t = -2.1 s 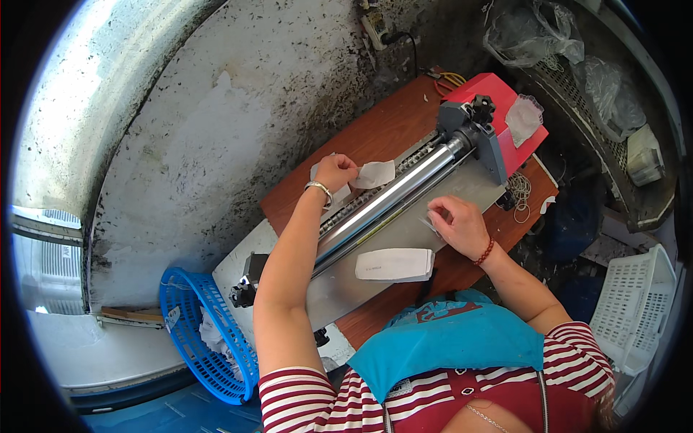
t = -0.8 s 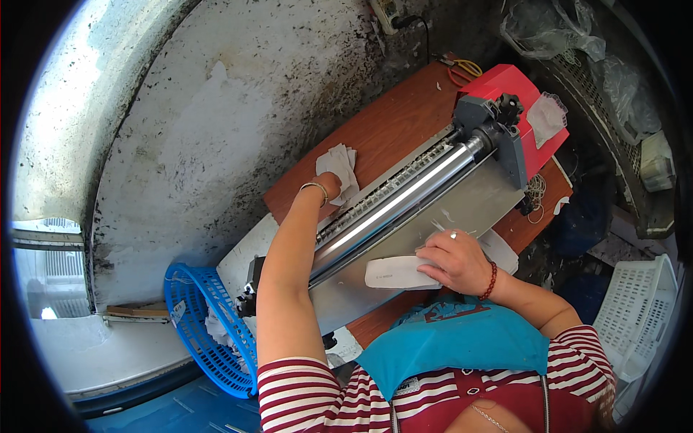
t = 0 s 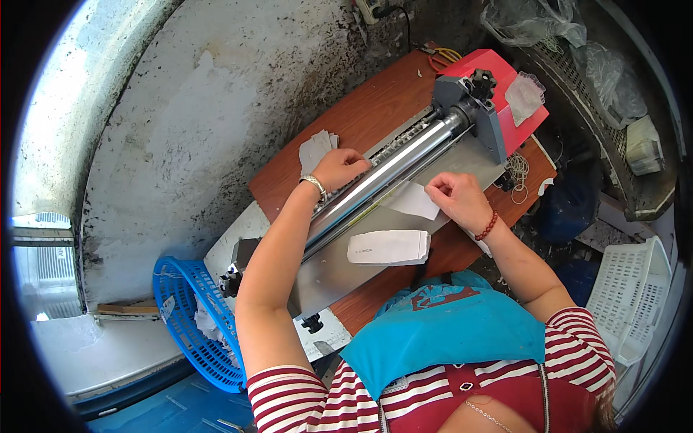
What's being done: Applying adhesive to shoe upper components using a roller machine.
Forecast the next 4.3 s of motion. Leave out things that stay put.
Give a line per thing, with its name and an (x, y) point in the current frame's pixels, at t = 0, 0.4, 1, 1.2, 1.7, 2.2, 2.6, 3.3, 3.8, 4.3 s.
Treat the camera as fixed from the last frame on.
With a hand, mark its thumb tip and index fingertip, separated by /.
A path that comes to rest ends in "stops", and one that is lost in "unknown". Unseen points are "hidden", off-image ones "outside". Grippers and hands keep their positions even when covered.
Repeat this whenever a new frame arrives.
white fabric shoe piece: (412, 200) (353, 142) (318, 160) (317, 159) (313, 150) (313, 150) hidden hidden hidden hidden
white fabric shoe piece: (388, 246) (388, 246) (384, 249) (382, 248) (384, 242) (410, 190) (332, 133) (314, 155) (314, 155) hidden
white fabric shoe piece: hidden hidden hidden hidden hidden (387, 247) (387, 247) (384, 246) (411, 192) (301, 126)
left hand: (365, 164)/(362, 165) (335, 149)/(334, 145) (314, 182)/(314, 173) (315, 175)/(315, 166) (338, 165)/(341, 153) (366, 165)/(364, 159) (314, 143)/(311, 137) (302, 176)/(300, 169) (367, 168)/(365, 163) (299, 141)/(296, 135)
right hand: (429, 193)/(431, 193) (407, 241)/(405, 229) (403, 246)/(399, 232) (398, 251)/(392, 232) (399, 243)/(395, 231) (421, 191)/(427, 185) (405, 243)/(404, 230) (402, 236)/(399, 230) (424, 191)/(425, 186) (404, 240)/(405, 231)

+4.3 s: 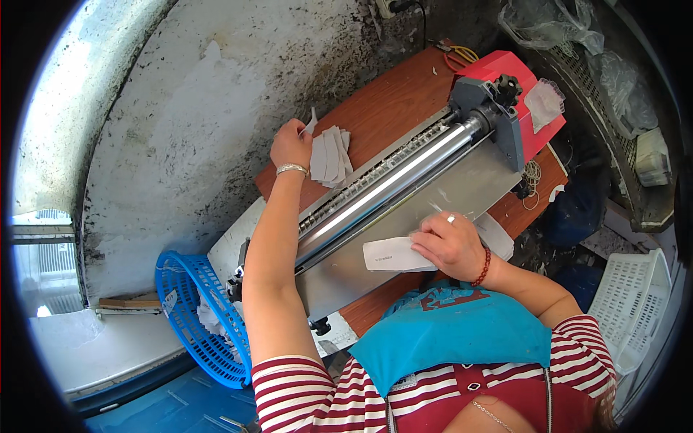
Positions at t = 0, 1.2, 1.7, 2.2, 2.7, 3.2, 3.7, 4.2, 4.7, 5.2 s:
white fabric shoe piece: (311, 123) (320, 152) hidden hidden hidden hidden hidden hidden hidden hidden
white fabric shoe piece: (398, 253) (385, 163) (313, 131) (321, 146) hidden hidden hidden hidden hidden hidden
white fabric shoe piece: hidden (415, 239) (417, 227) (428, 199) (339, 124) (326, 157) (324, 149) stops
white fabric shoe piece: hidden (400, 257) (400, 257) (400, 257) (400, 257) (399, 256) (408, 239) (410, 225) (414, 229) (414, 206)
left hand: (309, 138)/(305, 132) (379, 160)/(377, 157) (311, 147)/(309, 139) (374, 158)/(372, 157) (328, 135)/(325, 130) (313, 183)/(310, 173) (340, 167)/(339, 161) (370, 170)/(373, 167) (372, 172)/(374, 169) (378, 168)/(375, 164)
right hand: (418, 247)/(420, 239) (438, 220)/(440, 201) (452, 230)/(441, 223) (455, 210)/(446, 201) (423, 269)/(415, 248) (423, 272)/(417, 261) (432, 251)/(431, 248) (439, 230)/(442, 230) (442, 231)/(444, 230) (434, 211)/(438, 210)

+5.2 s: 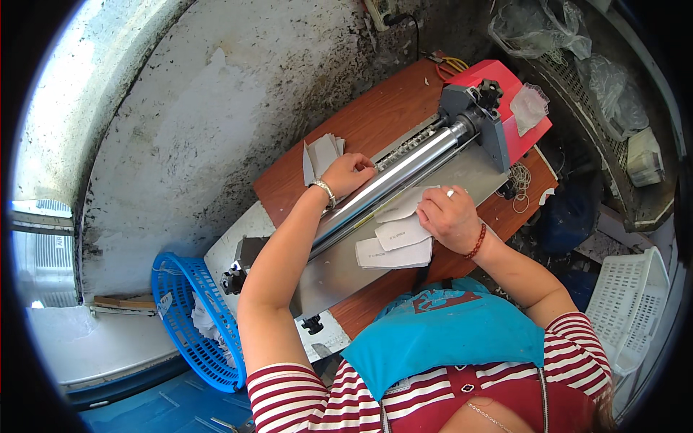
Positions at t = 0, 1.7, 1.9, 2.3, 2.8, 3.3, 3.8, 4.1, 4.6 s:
white fabric shoe piece: (405, 204) (327, 161) (319, 153) hidden hidden hidden hidden hidden hidden
white fabric shoe piece: (404, 233) (437, 199) (426, 191) (361, 137) (325, 162) (321, 155) stops
white fabric shoe piece: (393, 255) (393, 255) (393, 255) (393, 255) (395, 248) (422, 197) (309, 132) (314, 156) (318, 154)
left hand: (373, 171)/(371, 168) (331, 166)/(329, 164) (375, 157)/(371, 157) (342, 139)/(340, 137) (317, 184)/(317, 174) (378, 164)/(377, 163) (309, 135)/(305, 133) (312, 167)/(309, 158) (331, 162)/(309, 158)
right hand: (424, 210)/(428, 209) (463, 211)/(463, 205) (440, 212)/(439, 207) (412, 247)/(412, 234) (419, 238)/(420, 233) (438, 194)/(438, 189) (441, 208)/(441, 205) stops

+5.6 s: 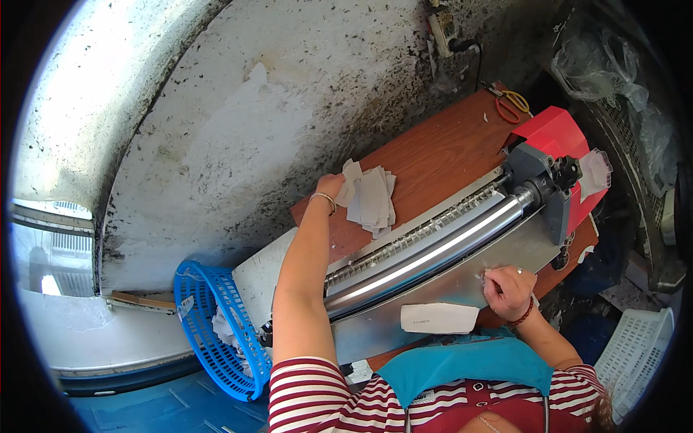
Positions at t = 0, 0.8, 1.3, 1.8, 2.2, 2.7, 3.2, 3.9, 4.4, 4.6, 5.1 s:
white fabric shoe piece: (370, 199) hidden hidden hidden hidden hidden hidden (419, 180) (473, 225) (469, 227) (442, 244)
white fabric shoe piece: (348, 183) (362, 202) (365, 203) (368, 194) (363, 192) (366, 192) (358, 192) (401, 191) (409, 254) (426, 242) (456, 249)
left hand: (343, 177)/(344, 177) (360, 197)/(363, 195) (359, 197)/(365, 193) (358, 190)/(360, 190) (348, 185)/(354, 183) (354, 187)/(359, 185) (343, 181)/(348, 179) (383, 187)/(416, 169) (395, 245)/(399, 235) (412, 251)/(405, 239) (443, 269)/(438, 263)
right hand: (493, 276)/(492, 273) (493, 275)/(492, 274) (494, 275)/(492, 274) (494, 274)/(492, 272) (492, 276)/(491, 274) (492, 275)/(491, 273) (492, 276)/(490, 273) (469, 276)/(494, 237) (489, 256)/(483, 245) (485, 260)/(479, 246) (454, 277)/(456, 246)

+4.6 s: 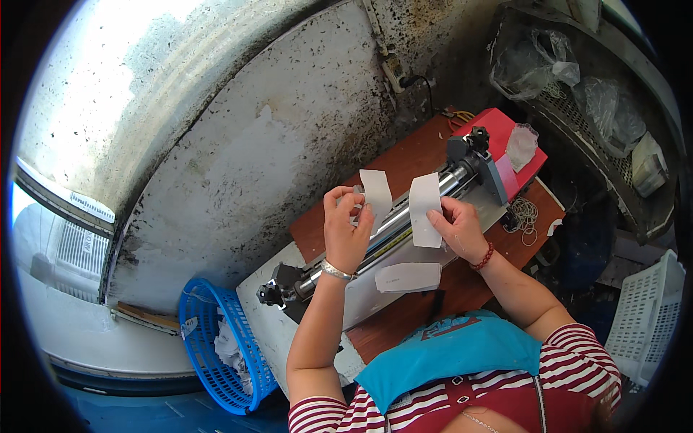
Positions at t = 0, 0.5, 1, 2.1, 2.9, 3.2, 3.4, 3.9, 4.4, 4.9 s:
white fabric shoe piece: (426, 210) (406, 227) (408, 217) hidden hidden hidden hidden hidden hidden hidden
white fabric shoe piece: (376, 198) (397, 199) (393, 201) (351, 211) (351, 204) (351, 204) (351, 204) (351, 204) hidden hidden
white fabric shoe piece: (408, 277) (408, 277) (408, 277) (408, 277) (403, 275) (402, 278) (404, 276) (413, 242) (379, 198) (341, 190)
left hand: (369, 208)/(364, 201) (393, 219)/(388, 214) (399, 222)/(395, 204) (344, 222)/(344, 217) (377, 218)/(375, 213) (366, 227)/(364, 225) (364, 223)/(363, 223) (385, 211)/(383, 217) (365, 198)/(364, 195) (329, 185)/(327, 183)
right hand: (429, 215)/(425, 208) (404, 226)/(403, 206) (405, 221)/(400, 193) (447, 254)/(442, 246) (422, 284)/(416, 268) (419, 285)/(416, 278) (424, 273)/(423, 268) (431, 250)/(431, 244) (442, 254)/(438, 247) (444, 252)/(436, 246)

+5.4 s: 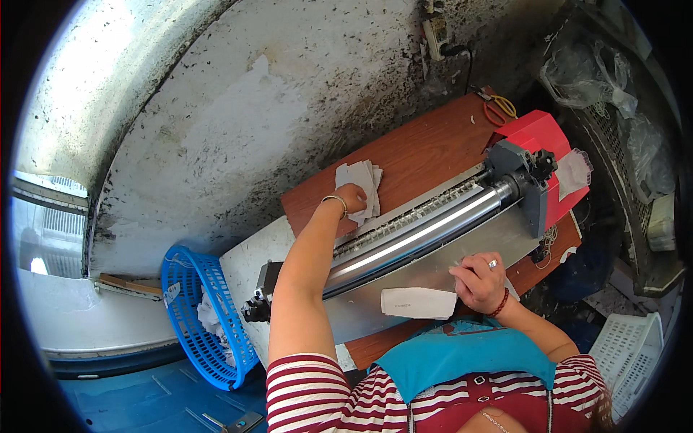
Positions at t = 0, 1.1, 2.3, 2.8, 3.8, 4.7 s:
white fabric shoe piece: (418, 302) (436, 282) (356, 187) (358, 179) hidden hidden
white fabric shoe piece: hidden (415, 302) (411, 301) (449, 275) (354, 188) (364, 193)
left hand: (361, 204)/(364, 198) (397, 219)/(399, 214) (353, 204)/(356, 198) (393, 201)/(393, 198) (351, 193)/(352, 189) (354, 181)/(357, 172)
right hand: (463, 278)/(456, 270) (458, 291)/(450, 285) (432, 293)/(432, 289) (464, 264)/(467, 266) (434, 296)/(436, 291) (440, 299)/(441, 293)

